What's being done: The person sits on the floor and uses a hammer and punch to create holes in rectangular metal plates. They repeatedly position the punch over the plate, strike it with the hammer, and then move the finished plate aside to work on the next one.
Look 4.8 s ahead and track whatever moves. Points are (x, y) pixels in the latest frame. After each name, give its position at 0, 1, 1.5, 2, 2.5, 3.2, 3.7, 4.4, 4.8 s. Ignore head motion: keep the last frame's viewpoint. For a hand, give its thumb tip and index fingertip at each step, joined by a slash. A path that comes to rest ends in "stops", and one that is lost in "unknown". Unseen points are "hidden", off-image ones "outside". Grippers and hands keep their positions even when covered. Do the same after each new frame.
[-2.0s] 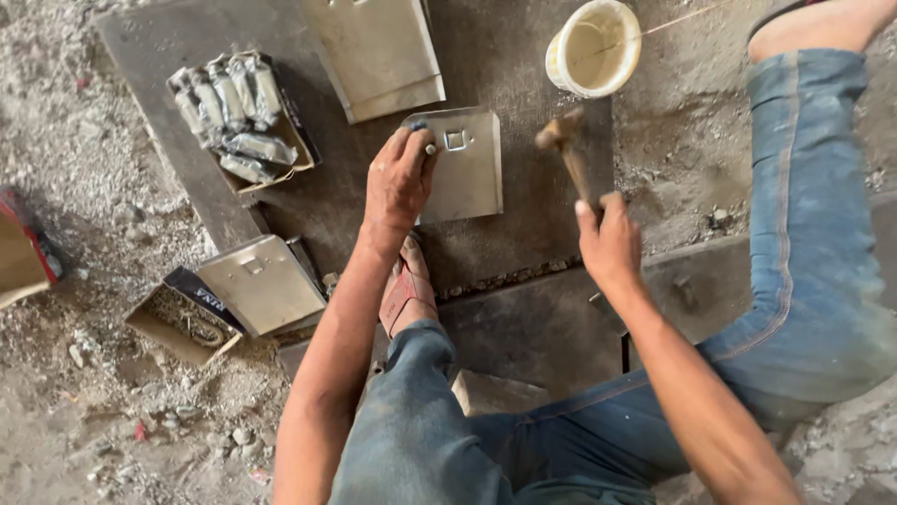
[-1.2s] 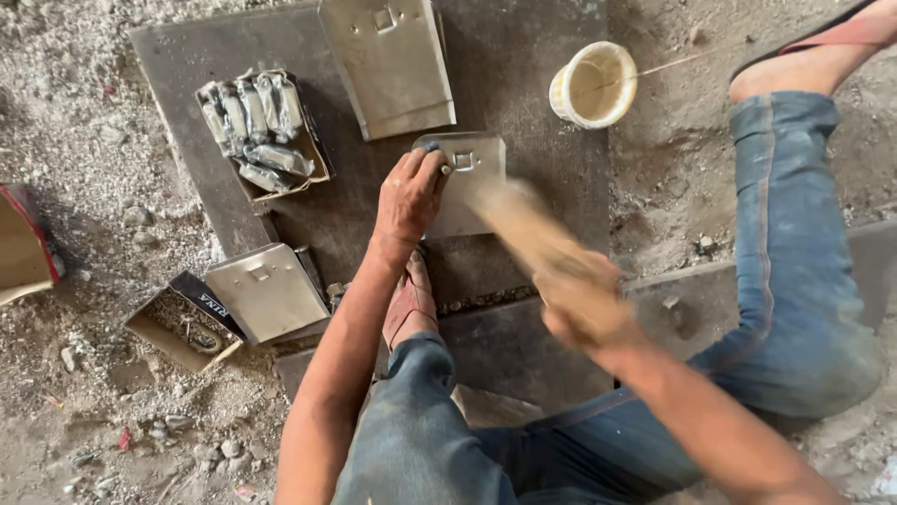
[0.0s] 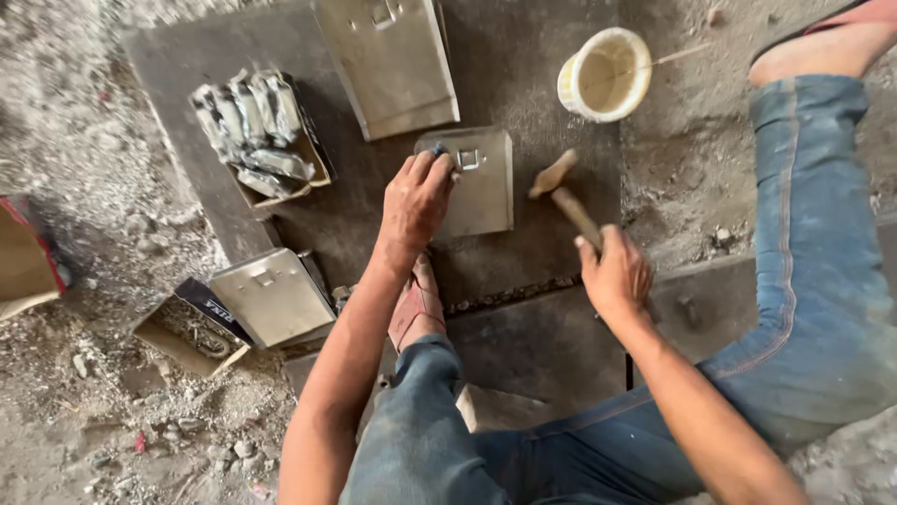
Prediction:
wooden-handled hammer: (576, 213) (587, 208) (587, 208) (536, 235) (511, 179) (601, 210) stops
thin metal punch: (453, 174) (403, 166) (436, 172) (444, 167) (446, 165) (413, 165) (388, 188) (343, 203) (343, 201)
rectangular metal plate with square cutout: (467, 184) (461, 184) (463, 184) (463, 184) (463, 184) (460, 186) (456, 189) (417, 194) (419, 192)
left hand: (450, 173)/(448, 160) (422, 161)/(412, 161) (453, 166)/(439, 165) (450, 168)/(441, 159) (450, 171)/(441, 161) (424, 164)/(421, 159) (413, 192)/(412, 197) (375, 198)/(373, 209) (376, 198)/(373, 208)
right hand: (573, 234)/(594, 226) (491, 207)/(498, 222) (547, 219)/(569, 207) (526, 233)/(531, 234) (517, 214)/(536, 212) (493, 195)/(502, 201) (488, 197)/(505, 210) (452, 196)/(467, 209) (450, 171)/(455, 171)

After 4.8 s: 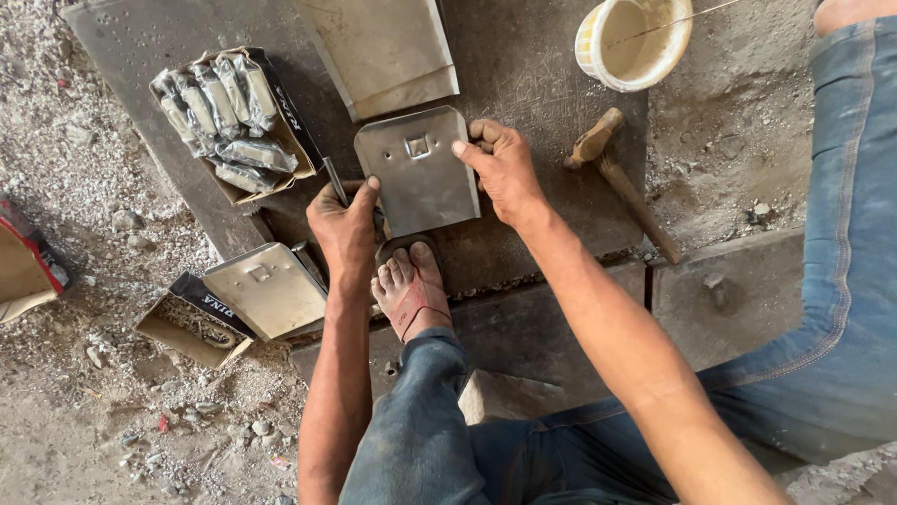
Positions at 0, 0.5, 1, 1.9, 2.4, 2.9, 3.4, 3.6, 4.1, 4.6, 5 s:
wooden-handled hammer: (624, 188) (624, 188) (624, 188) (624, 188) (624, 188) (624, 188) (604, 173) (553, 203) (554, 179) (577, 269) (589, 280)
thin metal punch: (336, 184) (336, 176) (378, 148) (384, 149) (401, 144) (430, 146) (437, 144) (440, 144) (448, 144) stops
left hand: (372, 179)/(370, 189) (354, 172)/(358, 193) (401, 150)/(402, 140) (411, 147)/(411, 141) (423, 139)/(421, 129) (444, 144)/(440, 134) stops
right hand: (453, 145)/(459, 145) (452, 145)/(463, 153) (455, 147)/(459, 148) (456, 152)/(462, 153) (454, 146)/(458, 148) (474, 149)/(475, 142) (601, 199)/(621, 195) (567, 234)/(574, 243) (549, 213)/(559, 204) (525, 218)/(545, 210) (530, 219)/(551, 213)

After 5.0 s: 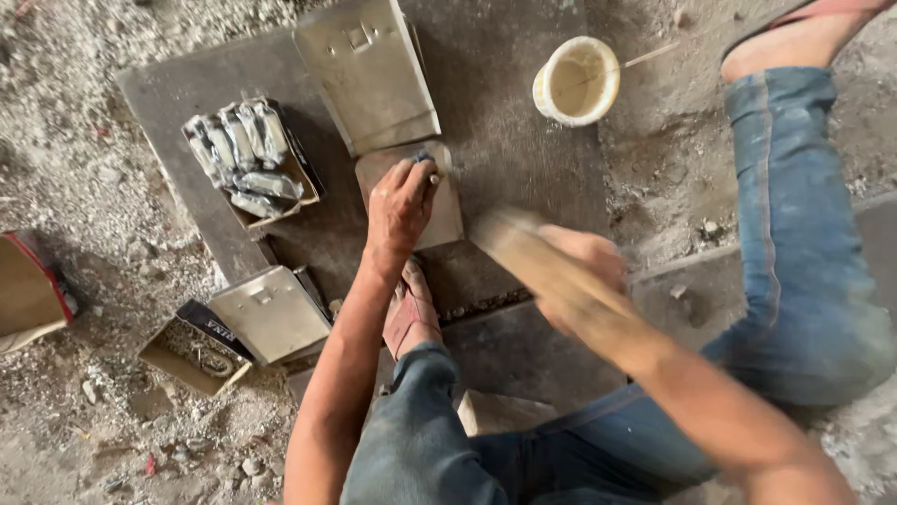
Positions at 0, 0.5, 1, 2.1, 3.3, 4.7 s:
wooden-handled hammer: (561, 281) (503, 202) (570, 198) (570, 198) (486, 198) (561, 190)
thin metal punch: (433, 178) (430, 177) (433, 182) (395, 176) (429, 176) (437, 185)
left hand: (435, 178)/(431, 167) (430, 183)/(430, 169) (434, 183)/(431, 170) (410, 170)/(401, 168) (433, 182)/(428, 168) (438, 179)/(431, 165)
right hand: (506, 231)/(524, 227) (513, 224)/(534, 229) (454, 195)/(457, 185) (430, 186)/(445, 206) (489, 219)/(505, 216) (444, 185)/(448, 191)

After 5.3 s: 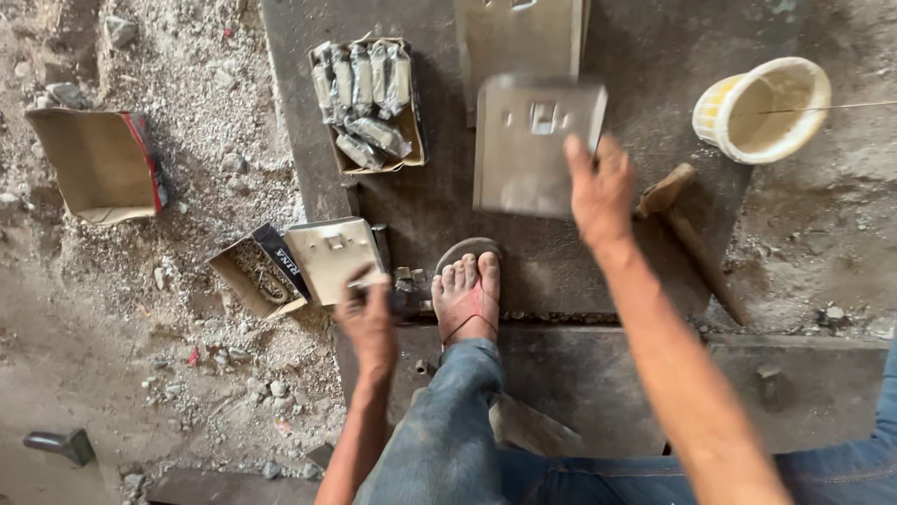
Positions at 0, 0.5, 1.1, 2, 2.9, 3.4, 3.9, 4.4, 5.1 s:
wooden-handled hammer: (692, 244) (692, 244) (692, 244) (692, 244) (692, 244) (700, 237) (671, 261) (668, 272) (667, 272)
thin metal punch: (359, 292) (292, 252) (367, 233) (490, 203) (454, 248) (449, 268) stops
rectangular metal plate with square cutout: (538, 147) (520, 60) (588, 193) stops
rectangular metal plate with square stamp: (336, 261) (342, 262) (442, 256) (547, 209) (560, 207) stops
thick steel chisel: (409, 302) (409, 302) (409, 302) (409, 302) (409, 302) (409, 302) (397, 297) (479, 214) (561, 165)
small round metal nut: hidden (541, 165) (565, 225) (643, 305) stops
left hand: (383, 277)/(373, 263) (325, 245)/(295, 237) (371, 229)/(368, 232) (488, 197)/(465, 199) (451, 243)/(442, 232) (375, 294)/(372, 285) (407, 289)/(389, 284) (484, 213)/(476, 198) (550, 166)/(546, 147)
right hand: (571, 142)/(570, 144) (575, 68)/(591, 43) (564, 232)/(562, 224) (545, 254)/(562, 226) (653, 244)/(687, 223) (698, 265)/(709, 274) (665, 275)/(675, 281) (648, 284)/(660, 296) (648, 293)/(661, 308)

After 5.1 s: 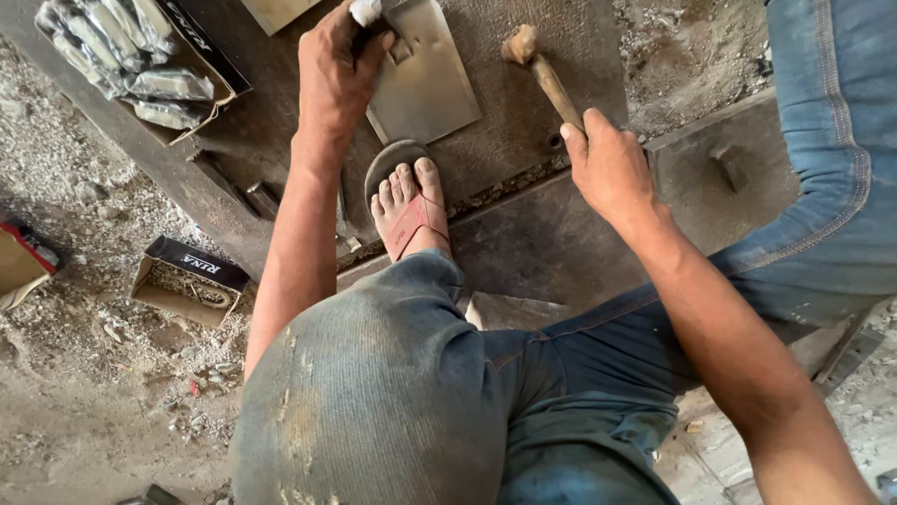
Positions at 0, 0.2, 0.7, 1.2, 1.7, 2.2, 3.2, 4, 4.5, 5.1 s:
wooden-handled hammer: (554, 90) (555, 91) (554, 94) (653, 57) (536, 30) outside outside (564, 71) (684, 17) (564, 69)
thick steel chisel: (370, 20) (370, 17) (374, 21) (387, 24) (374, 17) (381, 21) (393, 35) (383, 33) (391, 40) (390, 37)
left hand: (388, 34)/(372, 14) (389, 33)/(374, 10) (391, 35)/(374, 23) (399, 39)/(387, 16) (397, 23)/(379, 15) (397, 35)/(384, 20) (404, 44)/(387, 25) (399, 49)/(385, 38) stops
right hand: (565, 128)/(587, 137) (564, 127)/(587, 138) (557, 132)/(584, 147) (640, 83)/(616, 104) (546, 81)/(577, 103) outside (583, 46)/(565, 59) (572, 106)/(603, 125) (646, 25)/(635, 70) (568, 98)/(598, 115)

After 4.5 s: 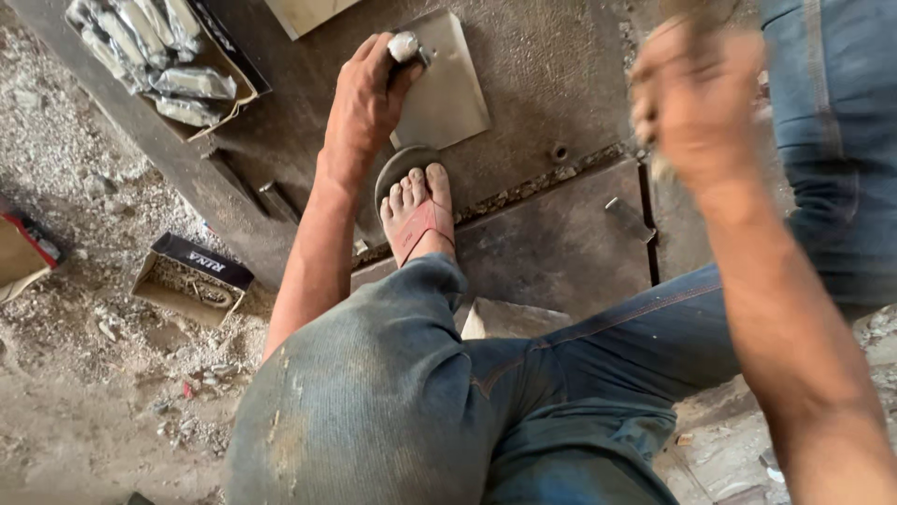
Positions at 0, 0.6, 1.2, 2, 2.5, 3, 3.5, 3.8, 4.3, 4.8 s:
wooden-handled hammer: (690, 42) (568, 85) (514, 95) (565, 102) (633, 45) (544, 28) (492, 99) (629, 4) (555, 93) (547, 109)
thick steel chisel: (406, 52) (405, 49) (414, 65) (373, 71) (392, 63) (369, 56) (409, 68) (400, 65) (369, 57) (376, 64)
left hand: (419, 66)/(408, 50) (419, 62)/(407, 48) (417, 75)/(407, 52) (392, 78)/(373, 58) (405, 73)/(384, 48) (394, 61)/(380, 52) (412, 69)/(396, 40) (407, 74)/(393, 47) (393, 61)/(377, 44) (393, 71)/(379, 48)
right hand: (650, 48)/(637, 90) (570, 114)/(598, 132) (551, 112)/(572, 119) (567, 136)/(590, 153) (623, 89)/(603, 118) (550, 76)/(569, 100) (511, 121)/(542, 128) (593, 78)/(584, 94) (555, 131)/(583, 149) (547, 139)/(576, 151)

